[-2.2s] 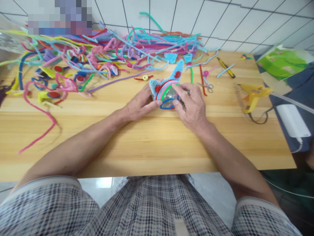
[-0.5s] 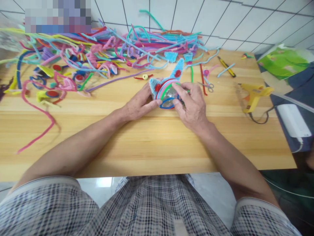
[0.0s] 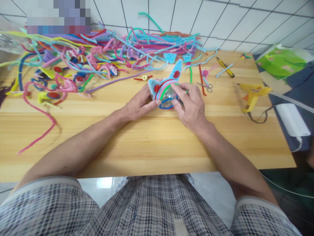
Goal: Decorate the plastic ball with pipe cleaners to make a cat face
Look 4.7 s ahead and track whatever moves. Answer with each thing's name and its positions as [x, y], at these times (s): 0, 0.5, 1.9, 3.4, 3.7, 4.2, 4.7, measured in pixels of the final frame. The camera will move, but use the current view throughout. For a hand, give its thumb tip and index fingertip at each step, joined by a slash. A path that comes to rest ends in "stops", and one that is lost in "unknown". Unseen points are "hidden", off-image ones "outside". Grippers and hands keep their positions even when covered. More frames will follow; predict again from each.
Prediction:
left hand: [159, 108]/[166, 85] [159, 105]/[166, 85] [179, 90]/[170, 89] [173, 98]/[166, 87] [174, 103]/[167, 88] [171, 98]/[165, 86] [169, 97]/[163, 85]
right hand: [171, 102]/[168, 85] [170, 101]/[167, 85] [165, 107]/[173, 78] [172, 100]/[174, 86] [169, 100]/[172, 87] [176, 93]/[176, 83] [195, 96]/[198, 94]

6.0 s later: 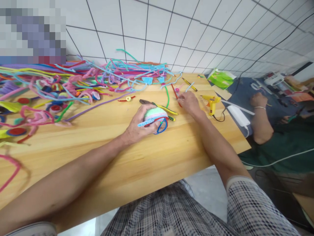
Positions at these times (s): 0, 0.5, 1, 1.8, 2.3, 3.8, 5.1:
plastic ball decorated with pipe cleaners: [156, 120] [156, 119] [155, 118] [156, 118] [155, 118] [154, 117] [149, 112]
small metal scissors: hidden [181, 104] [171, 120] [171, 120] [170, 120] [169, 120] [184, 96]
left hand: [159, 123]/[156, 110] [160, 121]/[155, 108] [158, 120]/[153, 107] [159, 121]/[154, 107] [159, 121]/[154, 107] [158, 120]/[153, 107] [152, 111]/[146, 103]
right hand: [179, 100]/[177, 100] [176, 95]/[179, 98] [164, 120]/[167, 123] [164, 120]/[165, 123] [163, 120]/[166, 125] [161, 120]/[166, 123] [209, 109]/[215, 108]

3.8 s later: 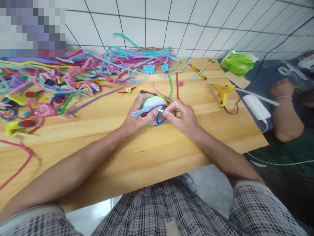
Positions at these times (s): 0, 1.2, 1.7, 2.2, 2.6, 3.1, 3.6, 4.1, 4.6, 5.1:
plastic ball decorated with pipe cleaners: [155, 109] [150, 104] stops
small metal scissors: [170, 113] [190, 85] stops
yellow hot glue gun: [224, 92] [224, 90] [222, 80] [179, 104] [175, 105] stops
left hand: [158, 112]/[153, 99] [152, 103]/[147, 94] [151, 102]/[147, 94] [151, 100]/[149, 93] [150, 100]/[148, 90] [150, 101]/[148, 88] [150, 101]/[149, 88] [150, 101]/[149, 88] [150, 101]/[152, 94] [151, 101]/[149, 92]
right hand: [162, 112]/[167, 115] [220, 100]/[227, 98] [209, 88]/[210, 89] [174, 113]/[184, 114] stops

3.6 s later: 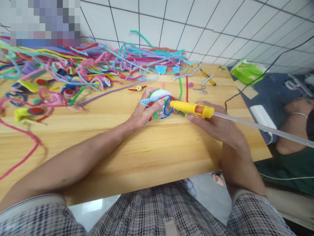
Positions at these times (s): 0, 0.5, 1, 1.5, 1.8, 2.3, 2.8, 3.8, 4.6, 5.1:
left hand: [162, 102]/[160, 88] [162, 102]/[160, 88] [163, 101]/[162, 94] stops

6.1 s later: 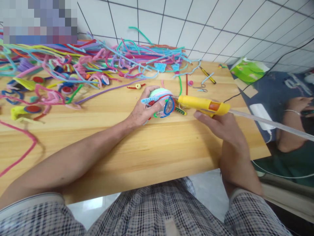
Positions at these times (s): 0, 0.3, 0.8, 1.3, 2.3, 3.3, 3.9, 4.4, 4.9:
small metal scissors: [201, 88] [201, 88] [201, 88] [201, 88] hidden [176, 103] [174, 106] stops
yellow hot glue gun: [215, 94] [220, 91] [227, 90] [225, 94] stops

